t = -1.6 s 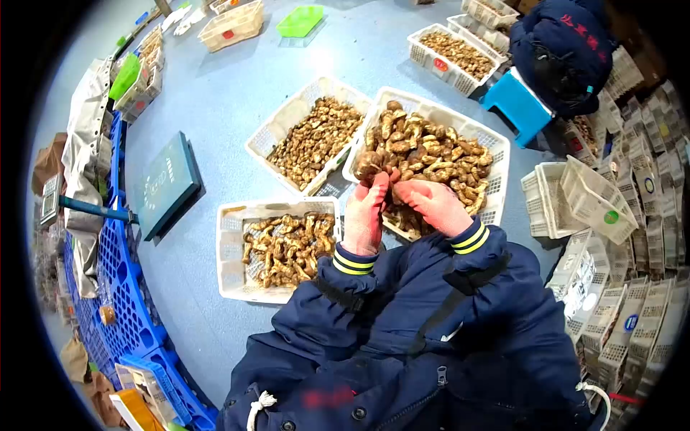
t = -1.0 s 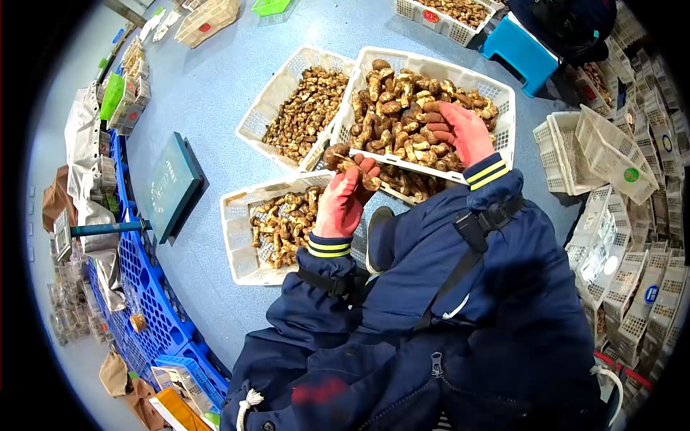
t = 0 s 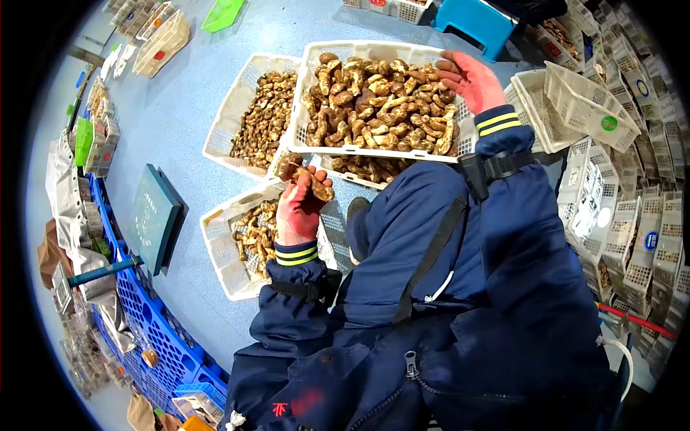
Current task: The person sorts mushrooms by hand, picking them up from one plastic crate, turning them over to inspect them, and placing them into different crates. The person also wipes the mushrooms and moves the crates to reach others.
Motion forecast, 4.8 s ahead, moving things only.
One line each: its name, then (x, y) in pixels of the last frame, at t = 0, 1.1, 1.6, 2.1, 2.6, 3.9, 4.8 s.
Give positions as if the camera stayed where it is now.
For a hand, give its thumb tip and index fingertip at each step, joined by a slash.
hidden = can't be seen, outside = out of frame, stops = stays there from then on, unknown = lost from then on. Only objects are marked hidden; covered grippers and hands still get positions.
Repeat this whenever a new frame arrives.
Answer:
mushroom with dark brown cap: (302, 176) (289, 248) (292, 214) (301, 198) (296, 196) (296, 193) (328, 136)
left hand: (300, 174)/(309, 165) (286, 244)/(290, 239) (289, 217)/(296, 207) (299, 198)/(305, 186) (285, 198)/(296, 184) (291, 195)/(299, 183) (321, 140)/(332, 132)
right hand: (458, 51)/(443, 52) (445, 86)/(449, 80) (448, 71)/(442, 67) (443, 73)/(439, 69) (439, 77)/(436, 72) (440, 102)/(437, 93) (437, 68)/(432, 66)

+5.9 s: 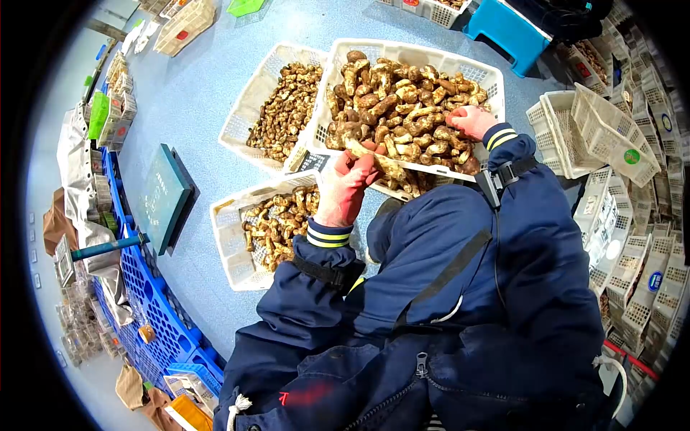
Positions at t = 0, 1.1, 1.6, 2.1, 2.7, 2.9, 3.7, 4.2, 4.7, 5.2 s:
long-stemmed mushroom: (376, 161) (363, 178) (389, 145) (408, 123) (415, 124) (397, 114) (398, 131) (409, 124) (398, 112) (390, 111)
left hand: (368, 153)/(370, 144) (369, 187)/(369, 169) (400, 166)/(381, 146) (398, 155)/(408, 151) (407, 151)/(416, 146) (401, 148)/(397, 140) (382, 151)/(406, 149) (402, 153)/(411, 144) (386, 145)/(406, 151) (381, 138)/(390, 129)
right hand: (447, 116)/(453, 118) (438, 136)/(444, 126) (403, 143)/(386, 108) (422, 116)/(406, 81) (417, 120)/(400, 81) (414, 115)/(405, 69) (412, 125)/(392, 93) (414, 118)/(402, 89) (404, 131)/(384, 105) (407, 132)/(398, 100)

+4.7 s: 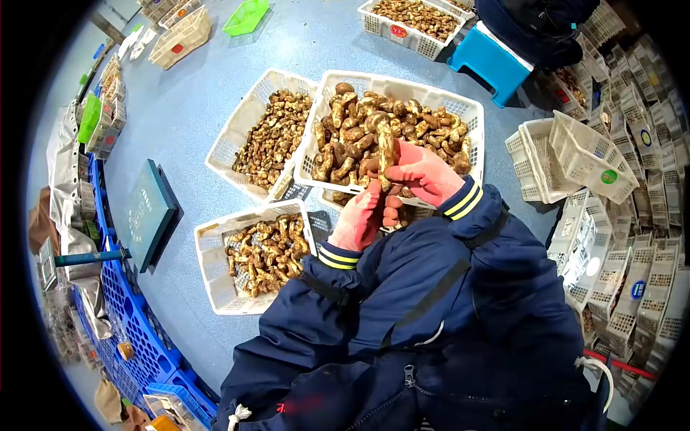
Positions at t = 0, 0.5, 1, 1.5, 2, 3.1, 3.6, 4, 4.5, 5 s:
empty white crate with green sticker: (593, 157) (593, 157) (593, 157) (607, 163) (589, 151) (502, 267) (515, 244) stops
long-stemmed mushroom: (385, 149) (377, 147) (348, 182) (329, 186) (350, 185) (447, 203) (526, 206) (489, 262) hidden hidden
thick pale-stemmed mushroom: hidden hidden hidden hidden hidden hidden hidden hidden (461, 129) (401, 140)
left hand: (372, 180)/(390, 185) (368, 173)/(376, 164) (348, 171)/(361, 163) (320, 180)/(336, 173) (340, 174)/(352, 175) (440, 192)/(456, 185) (542, 236)/(538, 215) (332, 175)/(348, 166) (355, 176)/(368, 177) (393, 167)/(401, 159)
right hand: (390, 168)/(373, 142) (393, 168)/(385, 136) (397, 155)/(391, 139) (579, 137)/(582, 133) (572, 142)/(582, 131) (496, 335)/(498, 327) (515, 246)/(513, 225) (488, 262)/(493, 262) (457, 137)/(456, 130) (441, 148)/(429, 126)

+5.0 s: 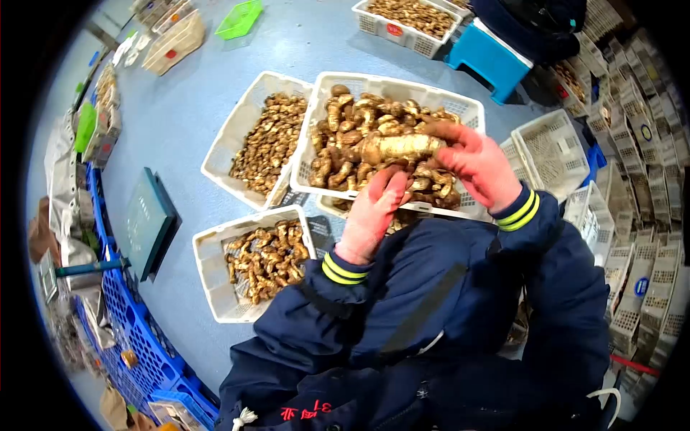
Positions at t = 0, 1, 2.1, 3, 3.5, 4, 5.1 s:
thick pale-stemmed mushroom: (401, 147) (388, 171) (393, 171) (290, 237) hidden hidden hidden
broad-capped brown mushroom: hidden hidden hidden (452, 142) (388, 172) (289, 270) hidden
short brown mushroom: hidden hidden hidden hidden hidden (430, 164) (384, 184)
left hand: (393, 175)/(401, 166) (403, 195)/(385, 170) (392, 199)/(401, 194) (288, 255)/(291, 255) (381, 194)/(377, 182) (288, 267)/(295, 268) (376, 187)/(377, 180)
right hand: (443, 154)/(430, 131) (401, 173)/(390, 137) (401, 184)/(385, 140) (453, 140)/(453, 130) (400, 155)/(389, 150) (426, 160)/(429, 151) (404, 167)/(399, 162)

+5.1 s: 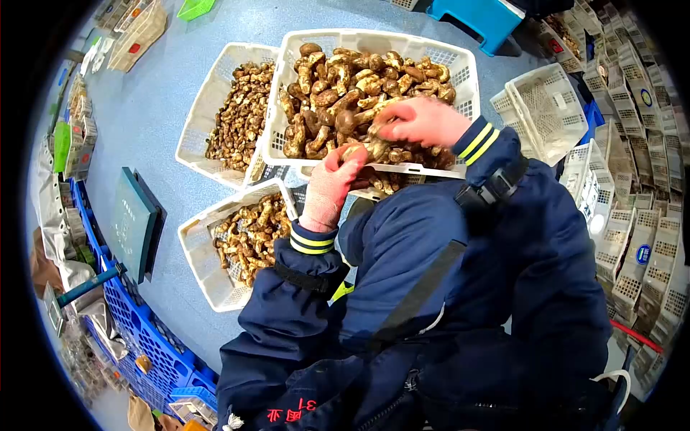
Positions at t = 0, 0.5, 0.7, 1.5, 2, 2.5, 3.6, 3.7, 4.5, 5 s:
short brown mushroom: (364, 149) (281, 252) hidden hidden hidden hidden hidden hidden hidden hidden
mushroom with round tan cap: hidden hidden hidden hidden hidden (421, 128) (383, 120) (356, 144) hidden hidden
mottled tan mushroom: hidden hidden hidden hidden hidden hidden hidden hidden (424, 134) (345, 165)
left hand: (355, 153)/(357, 144) (281, 250)/(282, 249) (278, 239)/(278, 233) (353, 173)/(359, 168) (352, 171)/(360, 167) (345, 171)/(355, 166) (370, 162)/(378, 149) (356, 149)/(368, 141) (298, 234)/(314, 234) (329, 160)/(352, 152)
right hand: (386, 128)/(380, 122) (400, 107)/(399, 92) (408, 105)/(403, 98) (416, 101)/(416, 103) (421, 101)/(419, 98) (431, 133)/(432, 130) (418, 127)/(415, 137) (388, 146)/(385, 161) (431, 136)/(437, 135) (365, 169)/(343, 146)

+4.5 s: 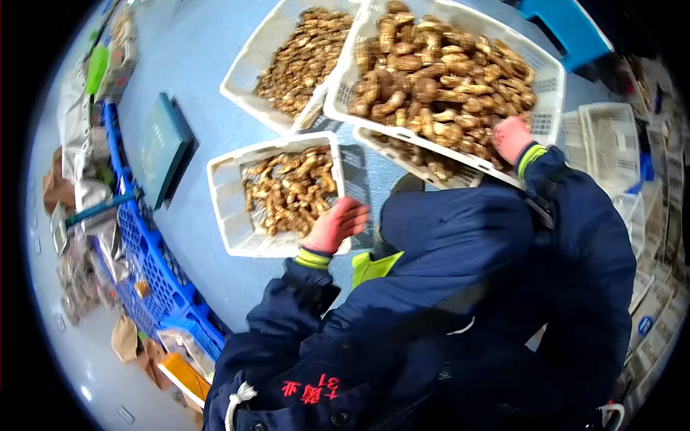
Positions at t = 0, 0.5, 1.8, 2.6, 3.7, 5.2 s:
mottled tan mushroom: (496, 131) (429, 147) (437, 130) (413, 146) (382, 138) (379, 121)
left hand: (342, 199)/(358, 202) (413, 136)/(437, 133) (422, 141)/(428, 137) (406, 131)/(421, 129) (382, 141)/(391, 140) (378, 135)/(386, 121)
right hand: (503, 136)/(508, 137) (452, 159)/(435, 127) (524, 104)/(525, 104) (496, 106)/(485, 91) (472, 56)/(464, 47) (480, 88)/(475, 74)

